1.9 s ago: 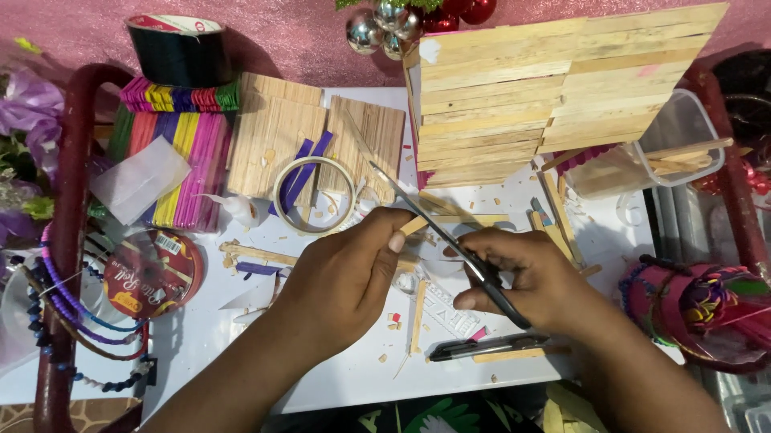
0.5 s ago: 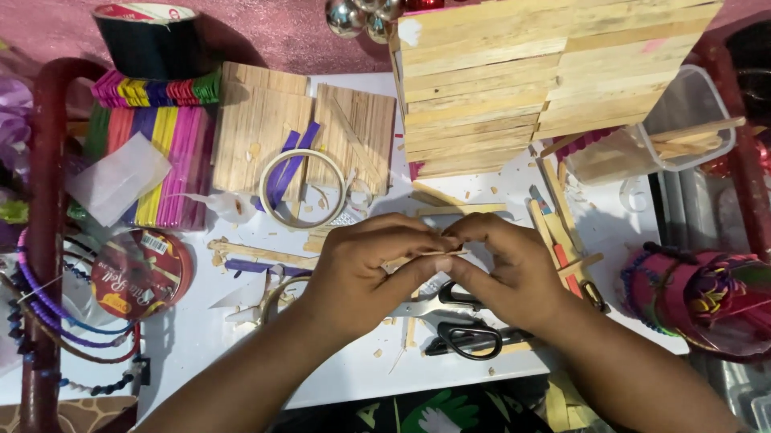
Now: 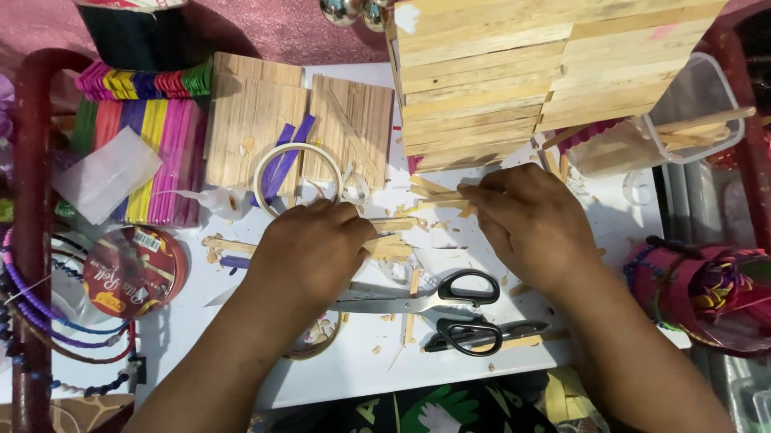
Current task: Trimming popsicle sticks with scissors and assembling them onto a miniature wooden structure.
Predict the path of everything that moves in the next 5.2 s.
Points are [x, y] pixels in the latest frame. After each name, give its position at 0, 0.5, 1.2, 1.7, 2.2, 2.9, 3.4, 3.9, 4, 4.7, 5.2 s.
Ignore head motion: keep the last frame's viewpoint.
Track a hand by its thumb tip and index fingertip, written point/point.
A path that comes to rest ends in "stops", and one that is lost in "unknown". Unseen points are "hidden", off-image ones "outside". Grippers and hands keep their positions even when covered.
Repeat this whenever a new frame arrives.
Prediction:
trimmed template popsicle stick: [451, 196] [443, 198] [452, 258] [449, 240] [441, 234] [452, 227] [441, 240] [445, 243] [445, 243] [439, 251] [435, 256]
plain popsicle stick: [383, 244] [382, 243] [447, 256] [446, 240] [438, 234] [447, 229] [437, 241] [441, 243] [441, 243] [436, 251] [433, 256]
left hand: [364, 252]/[360, 246] [371, 233]/[367, 231] [439, 259]/[442, 207] [429, 249]/[422, 223] [415, 245]/[423, 235] [414, 246]/[420, 220] [415, 252]/[422, 234] [418, 248]/[428, 241] [418, 249]/[428, 243] [420, 268]/[425, 259] [408, 280]/[406, 270]
right hand: [488, 203]/[465, 191] [483, 211]/[456, 190] [456, 262]/[449, 236] [458, 258]/[464, 231] [472, 244]/[475, 223] [484, 235]/[487, 215] [473, 246]/[476, 228] [462, 251]/[463, 231] [464, 251]/[463, 231] [451, 265]/[440, 255] [462, 261]/[449, 256]

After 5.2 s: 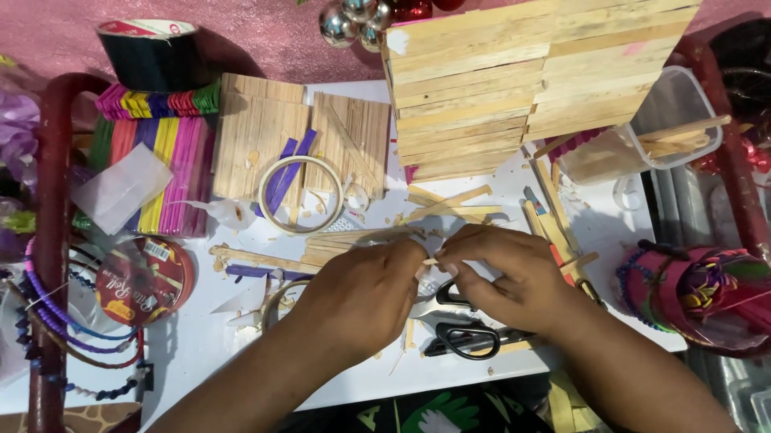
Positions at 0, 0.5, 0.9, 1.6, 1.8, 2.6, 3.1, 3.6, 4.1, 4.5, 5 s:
black-handled scissors: [422, 309] [418, 311] [422, 308] [475, 249] [466, 253] [463, 252] [461, 253] [473, 223] [467, 216] [476, 214] [462, 230]
trimmed template popsicle stick: [430, 261] [402, 221] [311, 212] [402, 241] [402, 242] [400, 240] [400, 242] [384, 226] [393, 243] [392, 238] [413, 245]
plain popsicle stick: [429, 261] [402, 222] [311, 214] [402, 242] [403, 244] [402, 241] [402, 243] [387, 227] [394, 244] [393, 240] hidden
left hand: [406, 286]/[404, 276] [390, 237]/[399, 245] [299, 240]/[326, 219] [389, 255]/[407, 232] [390, 258]/[410, 234] [384, 259]/[411, 233] [385, 261]/[412, 235] [379, 240]/[406, 186] [387, 237]/[387, 201] [379, 238]/[368, 213] [415, 257]/[422, 225]
right hand: [455, 265]/[443, 260] [455, 339]/[448, 298] [471, 337]/[433, 294] [497, 327]/[471, 251] [490, 328]/[465, 251] [487, 326]/[460, 250] [480, 324]/[458, 254] [468, 289]/[468, 237] [429, 289]/[445, 243] [437, 274]/[456, 224] [471, 262]/[464, 197]

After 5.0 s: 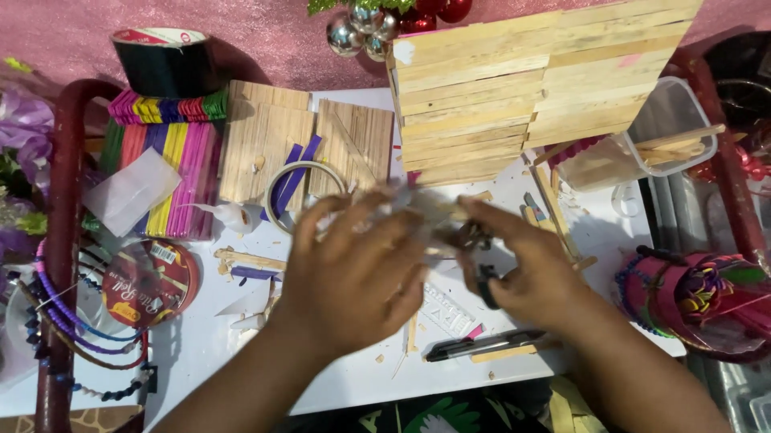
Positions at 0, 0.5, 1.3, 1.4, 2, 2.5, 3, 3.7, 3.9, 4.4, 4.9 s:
black-handled scissors: [464, 235] [455, 238] [453, 256] [453, 256] [450, 255] [414, 307] [406, 312] [410, 296] stops
trimmed template popsicle stick: [415, 249] [431, 254] [407, 239] [407, 240] [403, 234] [349, 226] [400, 234] [450, 211] [450, 209] [447, 217] [455, 222]
plain popsicle stick: hidden hidden [408, 240] [408, 241] [405, 235] [351, 228] [400, 236] [389, 233] [390, 238] hidden hidden
left hand: [418, 260]/[425, 229] [408, 269]/[425, 240] [391, 257]/[407, 241] [389, 258]/[405, 243] [386, 257]/[400, 242] [341, 235]/[365, 212] [386, 234]/[386, 215] [365, 241]/[374, 227] [354, 243]/[363, 239] [371, 238]/[385, 224] [392, 245]/[400, 240]
right hand: [472, 266]/[465, 202] [460, 275]/[452, 222] [466, 320]/[440, 256] [467, 321]/[440, 257] [457, 311]/[442, 261] [440, 332]/[428, 300] [441, 340]/[415, 298] [476, 216]/[473, 211] [482, 211]/[475, 206] [471, 219]/[457, 212] [469, 247]/[456, 229]

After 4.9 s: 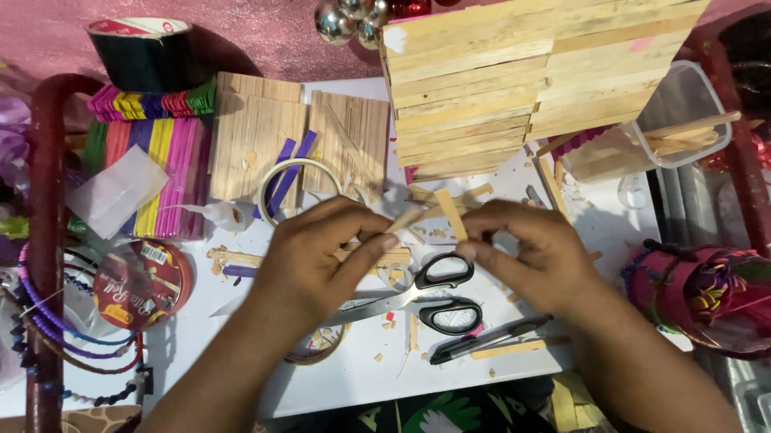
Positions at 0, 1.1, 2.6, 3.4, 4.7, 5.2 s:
black-handled scissors: [405, 297] [405, 297] [405, 297] [407, 296] [466, 245] [461, 254]
trimmed template popsicle stick: [453, 219] [434, 241] [425, 232] [396, 216] [401, 235] [399, 241]
plain popsicle stick: [401, 223] [430, 238] [420, 232] [396, 217] [401, 236] [399, 243]
left hand: [387, 245]/[395, 240] [421, 245]/[423, 218] [402, 239]/[401, 231] [383, 234]/[398, 228] [391, 250]/[409, 232] [389, 257]/[414, 234]
right hand: [468, 245]/[454, 227] [452, 260]/[445, 241] [484, 243]/[474, 226] [446, 327]/[428, 288] [479, 315]/[461, 250] [481, 317]/[449, 263]

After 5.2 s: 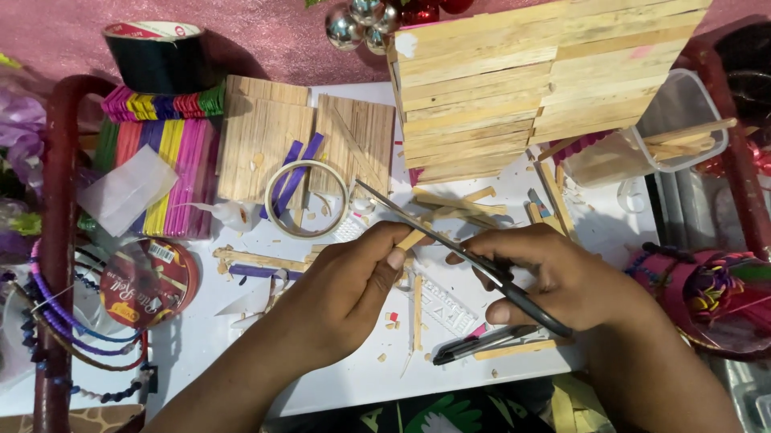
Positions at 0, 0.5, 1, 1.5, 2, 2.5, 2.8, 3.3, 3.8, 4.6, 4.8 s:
black-handled scissors: [467, 255] [460, 253] [488, 215] [522, 207] [523, 229] [468, 240] [470, 255] [462, 256] [460, 256] [461, 250] [440, 268]
trimmed template popsicle stick: [407, 242] [404, 239] [392, 222] [417, 233] [445, 249] [427, 253] [416, 244] [412, 244] [412, 243] [410, 249] [391, 258]
plain popsicle stick: [407, 243] [404, 240] [392, 223] [417, 234] [445, 250] [427, 255] [416, 245] [412, 245] [412, 244] [411, 249] [392, 259]
left hand: [398, 256]/[422, 235] [394, 257]/[419, 239] [388, 238]/[410, 202] [392, 231]/[373, 225] [413, 257]/[420, 223] [418, 276]/[424, 274] [409, 254]/[434, 260] [407, 254]/[436, 243] [407, 252]/[431, 249] [402, 260]/[436, 251] [380, 271]/[420, 244]
right hand: [487, 316]/[454, 264] [481, 318]/[458, 255] [464, 281]/[465, 230] [460, 257]/[485, 212] [474, 254]/[480, 221] [460, 294]/[458, 239] [490, 322]/[462, 255] [484, 322]/[454, 259] [481, 318]/[455, 257] [469, 305]/[460, 258] [453, 318]/[444, 273]

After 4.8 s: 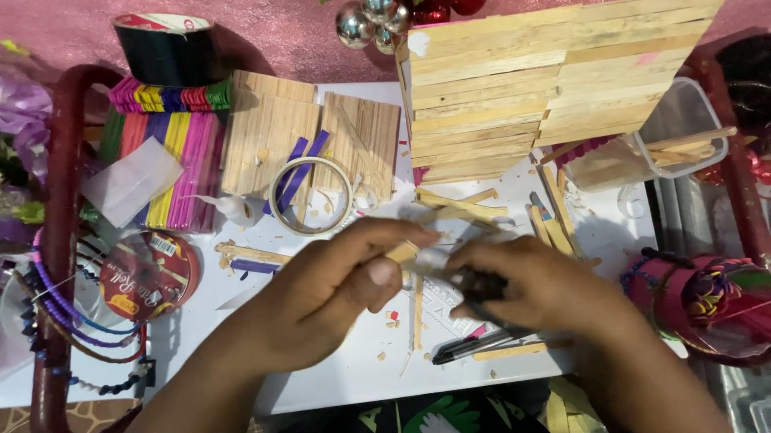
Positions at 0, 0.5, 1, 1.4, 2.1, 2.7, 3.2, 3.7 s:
black-handled scissors: [446, 267] [411, 296] [422, 297] stops
trimmed template popsicle stick: [401, 254] [409, 236] [442, 261] [463, 206] [451, 219] [451, 222] [446, 229] [447, 262]
plain popsicle stick: [401, 255] [409, 237] [430, 263] [387, 246] [389, 251] hidden hidden hidden
plain popsicle stick: hidden hidden hidden hidden hidden [387, 260] [382, 266] [424, 256]
left hand: [390, 266]/[430, 241] [415, 249]/[426, 241] [457, 267]/[464, 243] [367, 254]/[374, 246] [358, 251]/[365, 247] [359, 250]/[372, 245] [364, 265]/[361, 271] [443, 266]/[432, 240]
right hand: [456, 318]/[448, 272] [445, 329]/[421, 284] [457, 266]/[458, 261] [493, 212]/[494, 211] [480, 220]/[479, 219] [476, 226]/[464, 221] [475, 232]/[463, 229] [459, 282]/[457, 256]

